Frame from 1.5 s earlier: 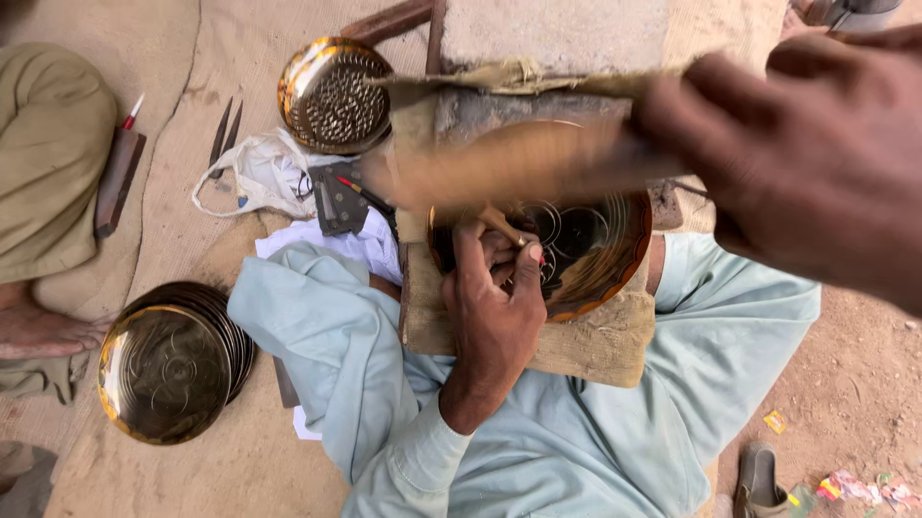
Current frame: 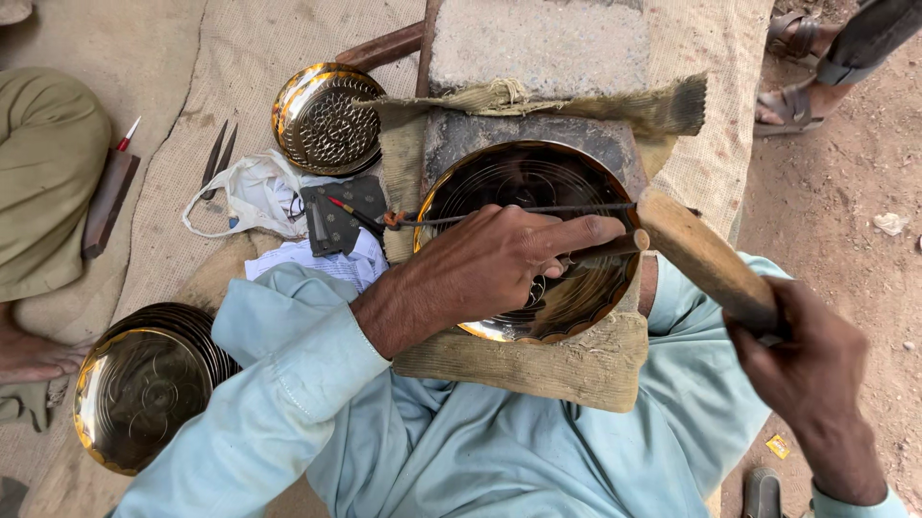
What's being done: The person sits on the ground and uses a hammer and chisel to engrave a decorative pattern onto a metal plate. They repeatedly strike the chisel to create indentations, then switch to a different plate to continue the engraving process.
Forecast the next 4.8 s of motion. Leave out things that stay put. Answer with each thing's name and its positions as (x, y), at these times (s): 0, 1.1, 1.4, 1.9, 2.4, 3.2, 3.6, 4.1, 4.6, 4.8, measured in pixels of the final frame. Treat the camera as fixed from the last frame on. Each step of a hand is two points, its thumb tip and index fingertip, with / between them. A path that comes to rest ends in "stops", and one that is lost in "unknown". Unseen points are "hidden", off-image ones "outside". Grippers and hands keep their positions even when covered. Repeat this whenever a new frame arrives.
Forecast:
flat wooden mallet: (716, 268) (613, 127) (589, 191) (619, 169) (662, 151) (517, 154) (595, 197) (785, 182) (764, 276) (802, 290)
small engraving chisel: (605, 249) (522, 223) (527, 226) (536, 231) (390, 248) (506, 268) (531, 263) (573, 238) (625, 272) (632, 288)
left hand: (561, 272)/(625, 224) (527, 257)/(519, 191) (531, 250)/(513, 209) (535, 252)/(537, 191) (437, 265)/(383, 219) (544, 278)/(503, 255) (546, 281)/(512, 230) (566, 276)/(574, 206) (587, 293)/(659, 239) (577, 290)/(663, 272)
right hand: (732, 312)/(769, 288) (729, 185)/(712, 118) (745, 212)/(721, 142) (760, 185)/(747, 133) (731, 206)/(746, 131) (688, 184)/(657, 102) (743, 164)/(687, 110) (831, 244)/(841, 180) (776, 315)/(813, 294) (776, 320)/(820, 309)

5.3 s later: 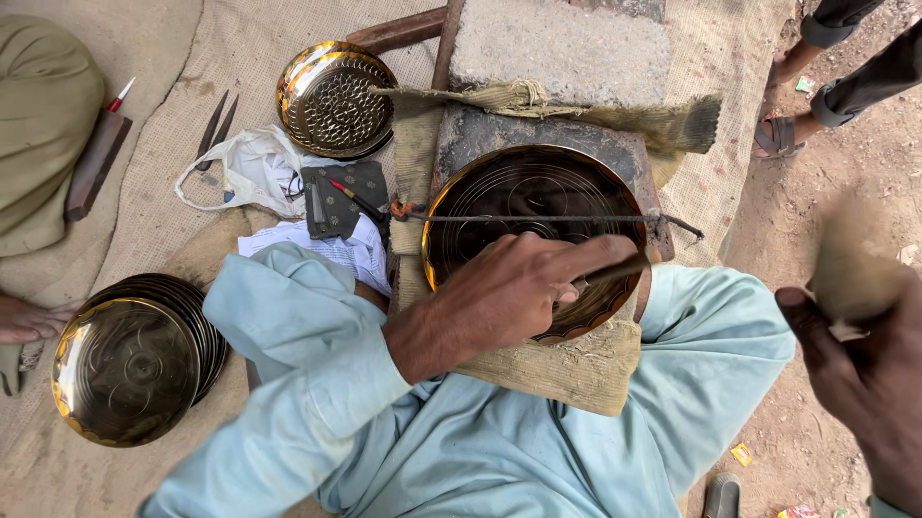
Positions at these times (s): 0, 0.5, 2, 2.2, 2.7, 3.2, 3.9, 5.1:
flat wooden mallet: (853, 270) (622, 203) (769, 338) (737, 326) (834, 282) (644, 220) (608, 191) (610, 199)
small engraving chisel: (608, 273) (506, 253) (627, 298) (628, 289) (626, 285) (536, 246) (566, 241) (558, 237)
left hand: (579, 291)/(644, 245) (542, 270)/(506, 252) (583, 315)/(662, 273) (585, 304)/(675, 273) (578, 296)/(657, 258) (547, 271)/(540, 218) (559, 268)/(570, 207) (550, 270)/(565, 203)
right hand: (783, 307)/(820, 285) (744, 234)/(733, 165) (756, 340)/(785, 312) (736, 353)/(773, 328) (756, 311)/(802, 280) (767, 269)/(759, 193) (724, 245)/(736, 210) (731, 252)/(742, 208)

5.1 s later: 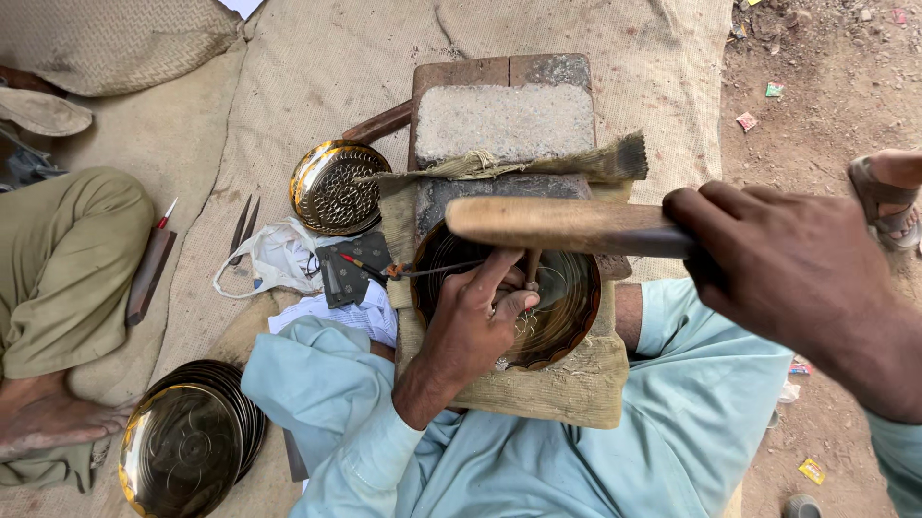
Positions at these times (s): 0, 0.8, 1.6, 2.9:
flat wooden mallet: (576, 227) (639, 222) (590, 216) (692, 194)
small engraving chisel: (532, 266) (547, 271) (396, 285) (530, 273)
left hand: (533, 296)/(530, 237) (515, 293)/(550, 243) (421, 314)/(386, 272) (531, 297)/(537, 234)
right hand: (692, 255)/(692, 214) (672, 281)/(686, 255) (592, 277)/(618, 266) (679, 287)/(692, 240)

